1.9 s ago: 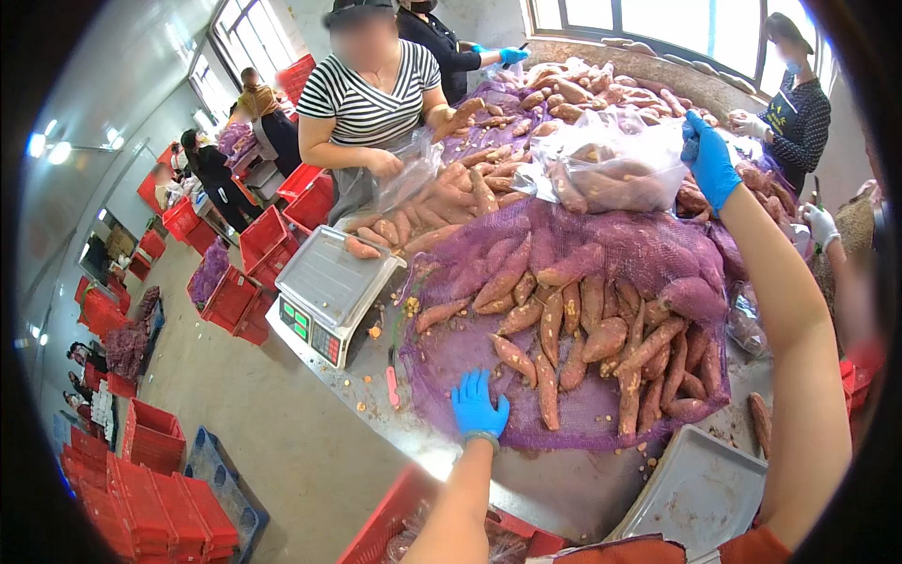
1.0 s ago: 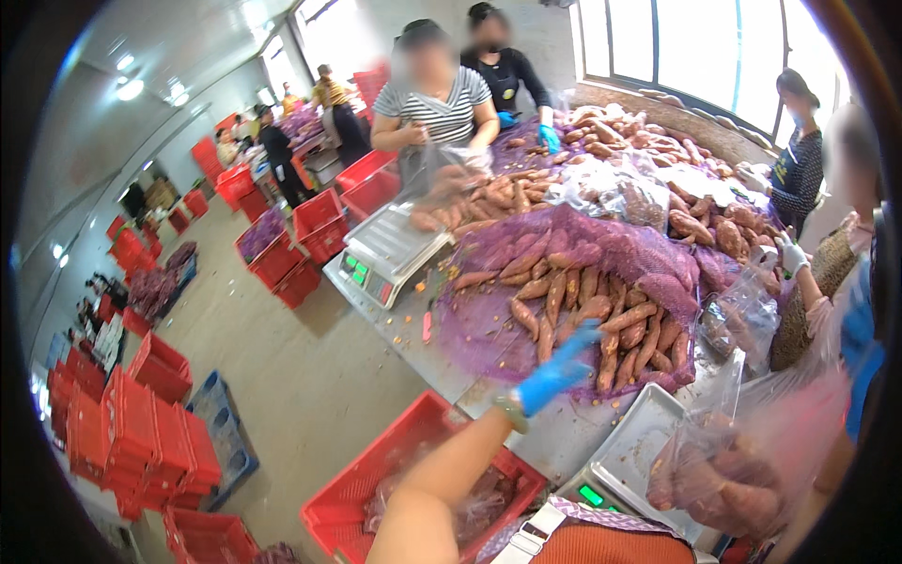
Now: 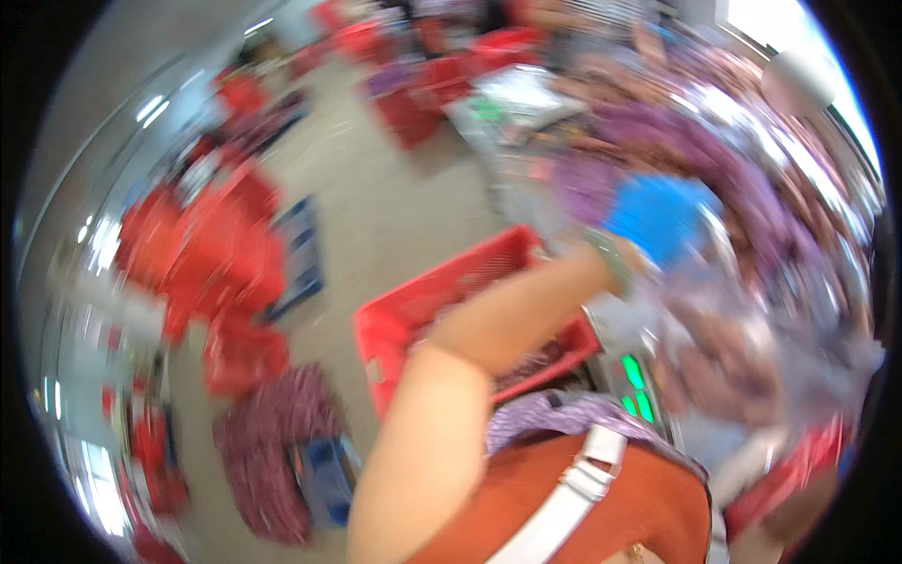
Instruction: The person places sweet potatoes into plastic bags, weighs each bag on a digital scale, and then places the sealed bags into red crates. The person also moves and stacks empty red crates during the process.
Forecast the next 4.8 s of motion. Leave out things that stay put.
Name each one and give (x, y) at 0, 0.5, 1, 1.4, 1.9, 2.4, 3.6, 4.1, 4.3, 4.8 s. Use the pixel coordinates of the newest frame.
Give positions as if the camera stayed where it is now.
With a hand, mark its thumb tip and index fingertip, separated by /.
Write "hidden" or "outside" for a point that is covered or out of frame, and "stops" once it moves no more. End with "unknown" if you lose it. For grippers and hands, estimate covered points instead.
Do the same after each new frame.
clear plastic bag of sweet potatoes: (719, 360) (732, 339) (720, 364) (726, 366) (716, 359) (716, 359) (707, 351) (709, 356) (707, 346) (707, 346)
tapered reddish sweet potato: (752, 359) (752, 359) (752, 359) (752, 359) (751, 350) (809, 371) (729, 347) (702, 339) (716, 344) (714, 342)
left hand: (681, 234)/(684, 215) (715, 194)/(722, 196) (716, 295)/(722, 290) (700, 290)/(711, 282) (681, 310)/(691, 268) (716, 351)/(727, 278) (705, 284)/(717, 253) (721, 318)/(735, 279) (718, 328)/(733, 276) (709, 328)/(717, 267)

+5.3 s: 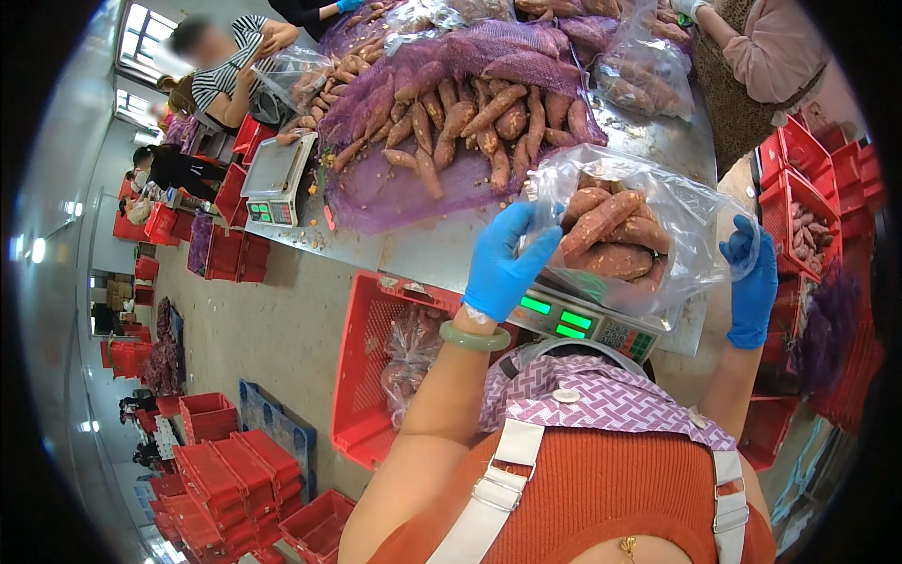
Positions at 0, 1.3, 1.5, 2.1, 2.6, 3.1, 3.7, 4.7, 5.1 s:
long sweet potato with scuffed skin: (421, 127) (421, 123) (417, 125) (424, 256) (423, 338) (374, 320) (371, 362) (370, 386) (375, 385)
left hand: (547, 229)/(550, 216) (438, 142)/(424, 143) (426, 154)/(434, 154) (485, 279)/(465, 251) (475, 340)/(455, 313) (412, 296)/(383, 290) (402, 326)/(399, 312) (403, 346)/(405, 331) (403, 351)/(405, 339)
right hand: (761, 236)/(739, 222) (723, 361)/(724, 352) (771, 308)/(768, 289) (468, 226)/(476, 203) (442, 279)/(463, 284) (445, 260)/(449, 254) (453, 323)/(475, 321) (455, 350)/(474, 350) (460, 342)/(470, 341)

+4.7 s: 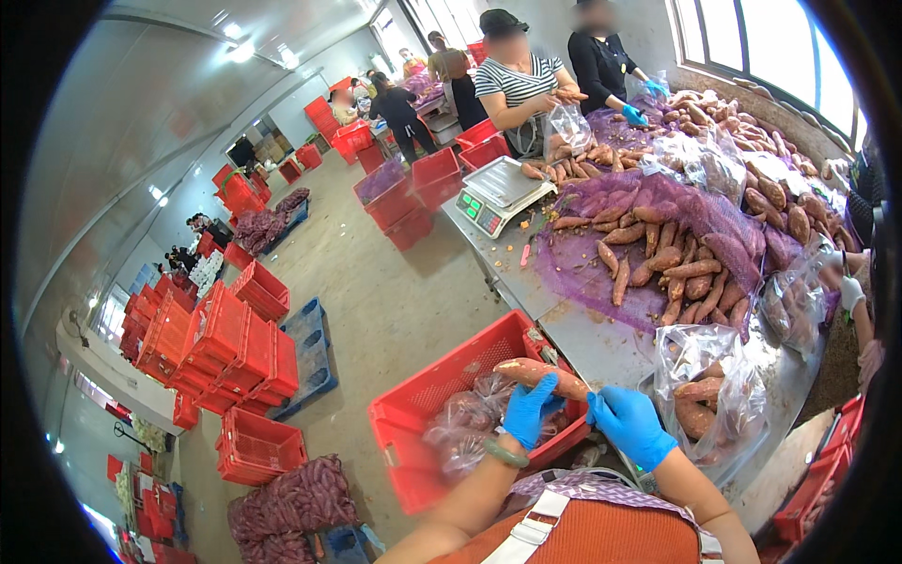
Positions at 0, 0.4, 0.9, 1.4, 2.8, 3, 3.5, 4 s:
long sweet potato with scuffed skin: (544, 378) (543, 380) (546, 384) (552, 386) (591, 380) (583, 374) (728, 358) (786, 395)
left hand: (549, 377)/(551, 370) (547, 381)/(547, 375) (550, 384)/(554, 380) (553, 384)/(555, 379) (592, 380)/(601, 371) (589, 375)/(581, 360) (638, 414)/(650, 393) (668, 342)/(660, 307)
right hand: (593, 402)/(598, 413) (593, 401)/(594, 407) (588, 412)/(587, 420) (592, 406)/(598, 418) (641, 342)/(631, 357) (632, 313)/(642, 292) (730, 357)/(732, 325) (803, 408)/(811, 366)

